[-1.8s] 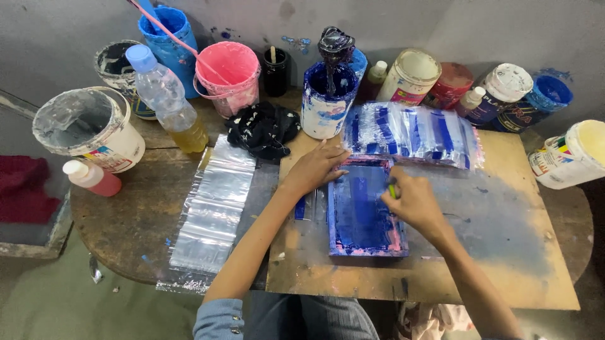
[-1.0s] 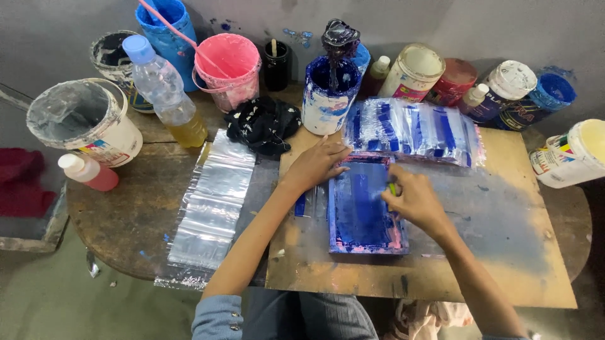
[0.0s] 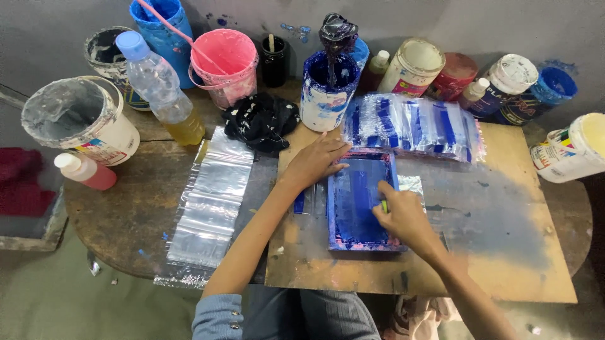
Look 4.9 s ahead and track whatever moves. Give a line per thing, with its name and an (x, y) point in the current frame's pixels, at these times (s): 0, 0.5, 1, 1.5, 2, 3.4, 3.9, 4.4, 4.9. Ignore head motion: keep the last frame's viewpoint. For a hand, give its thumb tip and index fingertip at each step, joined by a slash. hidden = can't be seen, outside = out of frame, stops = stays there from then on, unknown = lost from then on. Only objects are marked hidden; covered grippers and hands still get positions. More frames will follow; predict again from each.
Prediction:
yellow squeegee: (384, 206) (392, 205) (374, 206) (367, 211) (357, 222) (370, 231) (367, 230) (365, 228) (363, 214)
right hand: (376, 207)/(378, 196) (380, 209)/(385, 204) (364, 208)/(369, 200) (371, 207)/(373, 202) (359, 218)/(359, 208) (365, 233)/(365, 224) (366, 232)/(364, 218) (365, 228)/(362, 216) (360, 214)/(362, 201)

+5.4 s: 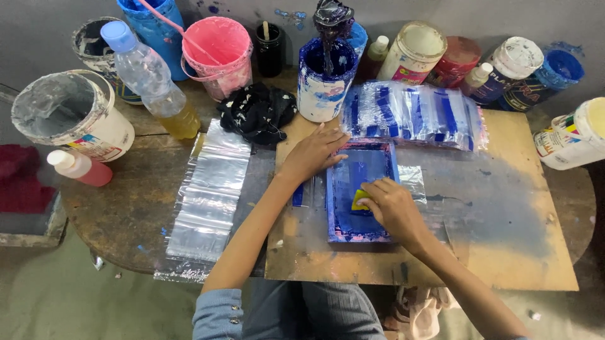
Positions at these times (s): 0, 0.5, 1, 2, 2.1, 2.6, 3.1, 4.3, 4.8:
yellow squeegee: (361, 200) (361, 196) (360, 187) (358, 171) (357, 169) (357, 158) (357, 147) stops
right hand: (360, 199)/(360, 188) (359, 195)/(360, 184) (358, 185)/(360, 174) (356, 170)/(358, 159) (356, 168)/(357, 157) (355, 156)/(356, 144) (356, 147)/(359, 135) (364, 147)/(365, 138) (362, 146)/(361, 139)

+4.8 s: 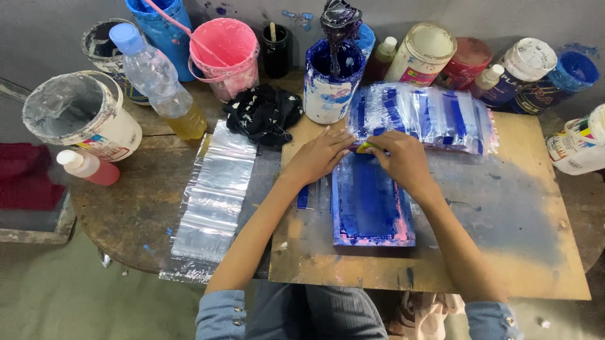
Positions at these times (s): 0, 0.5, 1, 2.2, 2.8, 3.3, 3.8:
yellow squeegee: (365, 147) (363, 150) (362, 167) (365, 203) (384, 190) (398, 166) (398, 168)
left hand: (347, 152)/(356, 137) (347, 152)/(355, 139) (346, 152)/(356, 140) (347, 153)/(354, 141) (347, 152)/(357, 135) (309, 154)/(311, 148) (300, 166)/(300, 153)
right hand: (369, 148)/(368, 141) (370, 151)/(365, 152) (372, 167)/(367, 169) (378, 209)/(369, 205) (381, 197)/(383, 189) (400, 161)/(406, 149) (400, 164)/(406, 147)

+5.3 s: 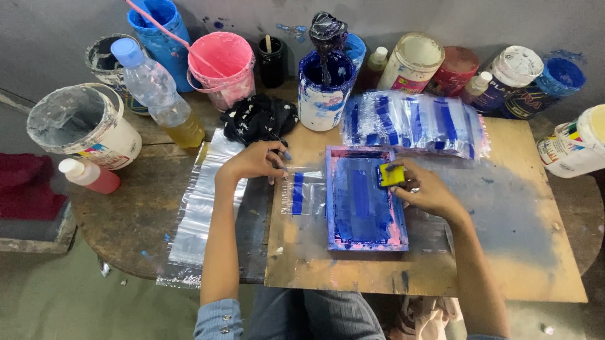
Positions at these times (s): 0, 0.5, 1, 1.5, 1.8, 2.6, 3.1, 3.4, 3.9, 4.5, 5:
yellow squeegee: (391, 175) (391, 176) (391, 175) (391, 175) (392, 175) (392, 174) (393, 175) (393, 175) (393, 175) (393, 175) (427, 166)
blue screen printing frame: (366, 198) (366, 198) (366, 198) (367, 197) (368, 198) (368, 197) (368, 196) (368, 197) (369, 196) (370, 197) (407, 193)
clear plastic strip with blue stripes: (308, 193) (308, 193) (308, 194) (309, 193) (309, 195) (310, 195) (310, 195) (310, 195) (310, 194) (310, 194) (325, 198)
right hand: (394, 191)/(390, 164) (394, 191)/(390, 164) (394, 191)/(389, 163) (395, 191)/(389, 165) (395, 191)/(390, 165) (395, 191)/(389, 164) (395, 191)/(390, 163) (395, 191)/(391, 165) (396, 190)/(391, 165) (396, 191)/(390, 165) (429, 184)/(422, 162)

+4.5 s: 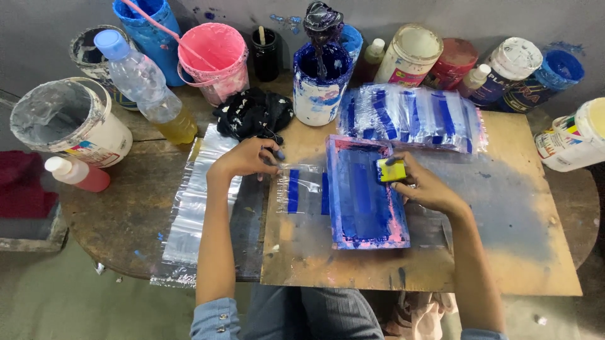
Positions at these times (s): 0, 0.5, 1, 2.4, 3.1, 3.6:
yellow squeegee: (391, 170) (425, 161) (443, 158) (446, 158) (501, 137) (482, 149)
blue screen printing frame: (368, 192) (405, 187) (415, 183) (414, 182) (456, 137) (440, 159)
clear plastic strip with blue stripes: (307, 190) (322, 194) (316, 192) (328, 194) (333, 193) (331, 184)
left hand: (278, 176)/(280, 156) (274, 179)/(275, 157) (265, 167)/(262, 157) (330, 190)/(331, 166) (400, 255)/(405, 210) (369, 219)/(367, 215)
right hand: (394, 186)/(388, 160) (428, 178)/(421, 157) (446, 173)/(440, 153) (444, 174)/(441, 154) (493, 143)/(504, 131) (478, 162)/(485, 139)

